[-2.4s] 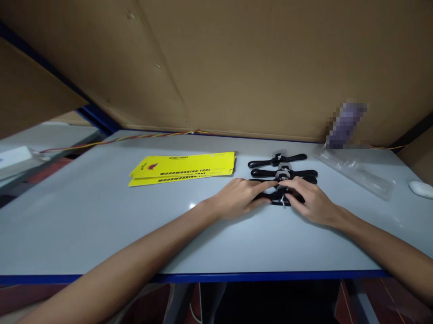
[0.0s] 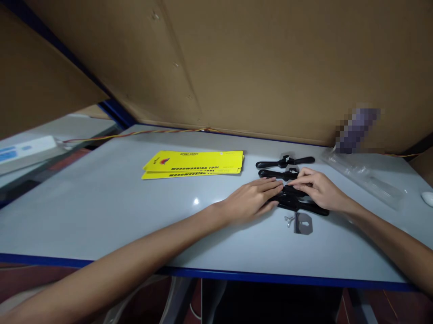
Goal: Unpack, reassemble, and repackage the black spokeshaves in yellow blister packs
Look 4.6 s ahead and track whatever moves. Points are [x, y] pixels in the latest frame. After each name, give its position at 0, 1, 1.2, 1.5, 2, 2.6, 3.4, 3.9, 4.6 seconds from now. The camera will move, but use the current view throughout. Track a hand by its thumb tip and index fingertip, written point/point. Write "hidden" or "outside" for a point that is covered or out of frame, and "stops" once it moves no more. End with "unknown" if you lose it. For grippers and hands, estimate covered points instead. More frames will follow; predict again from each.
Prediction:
left hand: [278, 203]/[284, 188] [264, 184]/[276, 186] [259, 184]/[275, 187] [259, 185]/[275, 188] [267, 185]/[275, 187] [273, 189]/[274, 187] stops
right hand: [294, 184]/[286, 190] [293, 183]/[284, 186] [293, 182]/[283, 186] [294, 182]/[288, 193] [291, 183]/[284, 180] [289, 194]/[293, 200] [291, 195]/[293, 200] [289, 199]/[280, 192] [291, 195]/[290, 198]

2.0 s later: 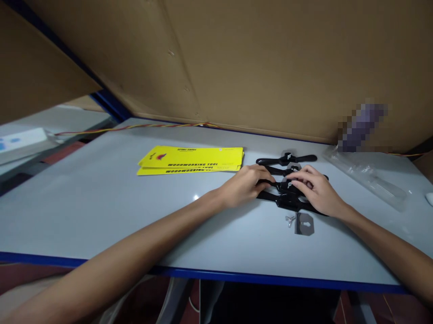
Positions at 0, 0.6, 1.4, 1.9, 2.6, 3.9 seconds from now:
right hand: [292, 181]/[285, 179] [290, 193]/[294, 199] [291, 194]/[293, 199] [289, 198]/[281, 190] [292, 193]/[291, 197] [307, 177]/[302, 176]

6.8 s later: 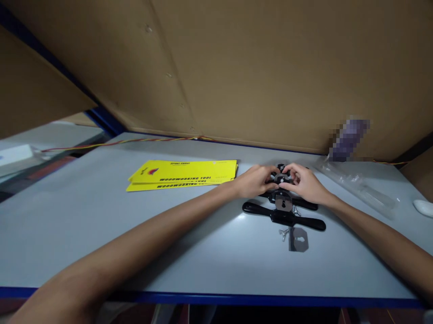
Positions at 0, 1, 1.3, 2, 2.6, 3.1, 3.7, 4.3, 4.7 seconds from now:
left hand: [276, 186]/[279, 176] [276, 186]/[279, 174] [276, 186]/[280, 175] [276, 187]/[280, 176] [280, 188]/[278, 187] [276, 172]/[272, 179] [272, 173]/[275, 172] [277, 181]/[276, 169] [277, 181]/[277, 170]
right hand: [281, 185]/[283, 175] [281, 180]/[285, 177] [282, 184]/[287, 179] [282, 183]/[289, 180] [291, 182]/[287, 175] [295, 169]/[291, 164] [279, 168]/[288, 170] [288, 170]/[287, 171] [285, 167]/[284, 162]

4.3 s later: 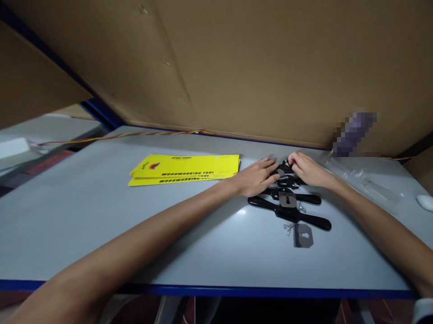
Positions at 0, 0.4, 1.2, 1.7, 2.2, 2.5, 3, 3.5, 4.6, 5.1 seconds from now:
black cap iron: hidden hidden hidden hidden hidden hidden hidden [289, 169] [290, 167] [304, 170]
right hand: [292, 164]/[291, 165] [289, 161]/[288, 157] [285, 167]/[282, 163] [283, 161]/[284, 164] [284, 160]/[285, 165] [287, 167]/[282, 163] [283, 166]/[282, 165] [283, 160]/[284, 164] [288, 168]/[292, 168] [302, 164]/[304, 172]

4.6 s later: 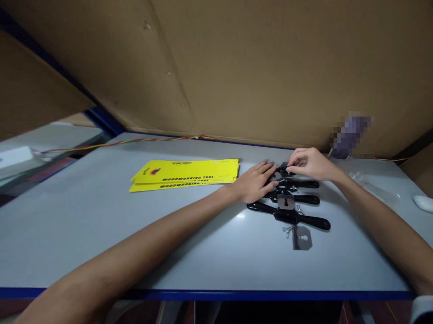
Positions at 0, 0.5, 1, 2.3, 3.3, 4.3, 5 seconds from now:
slotted steel blade: [302, 238] [302, 238] [302, 238] [302, 238] [301, 237] [302, 239] [303, 250]
slotted steel blade: [286, 202] [286, 202] [286, 202] [286, 202] [284, 204] [276, 198] [274, 199]
black cap iron: [288, 170] [301, 172] [302, 176] stops
left hand: [279, 182]/[276, 166] [278, 181]/[276, 167] [278, 181]/[277, 167] [275, 174]/[278, 163] [279, 211]/[287, 205] [282, 217]/[289, 205] [270, 188]/[269, 188]
right hand: [286, 171]/[289, 171] [299, 167]/[302, 174] [299, 169]/[300, 173] [296, 171]/[302, 176] [305, 245]/[302, 235] [304, 251]/[293, 233] [308, 261]/[292, 248]

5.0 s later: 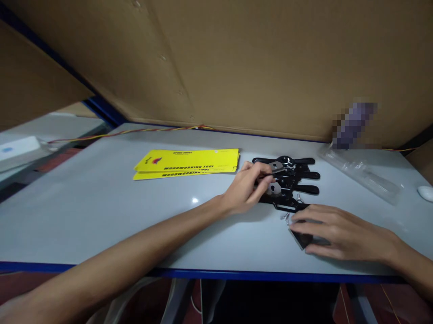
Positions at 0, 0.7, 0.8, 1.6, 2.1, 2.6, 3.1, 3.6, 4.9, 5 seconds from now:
black spokeshave: [286, 203] [286, 203] [286, 203] [287, 202] [288, 200] [290, 202] [296, 205] [297, 200] [292, 210] [293, 209]
slotted steel blade: [301, 237] [301, 220] [301, 215] [288, 206] [291, 219] [291, 219] [292, 223] [299, 210] [297, 237] [293, 235]
slotted steel blade: [274, 188] [275, 191] [276, 191] hidden hidden hidden [273, 219] hidden hidden hidden
silver wing screw: [286, 218] [286, 218] [286, 218] [286, 218] [286, 218] [286, 218] [286, 218] [286, 218] [285, 246] [285, 246]
left hand: [269, 176]/[269, 177] [271, 182]/[270, 185] [273, 185]/[270, 187] [276, 193]/[282, 194] [284, 194]/[285, 193] [286, 211]/[276, 210] [286, 234]/[292, 211] [286, 205]/[283, 201] [283, 232]/[290, 222] [280, 234]/[287, 222]
right hand: [307, 247]/[291, 235] [307, 219]/[302, 227] [310, 210]/[300, 220] [296, 203]/[288, 199] [296, 201]/[292, 191] [300, 210]/[296, 214] [309, 208]/[305, 214] [309, 197]/[307, 202] [304, 243]/[288, 249] [304, 243]/[297, 249]

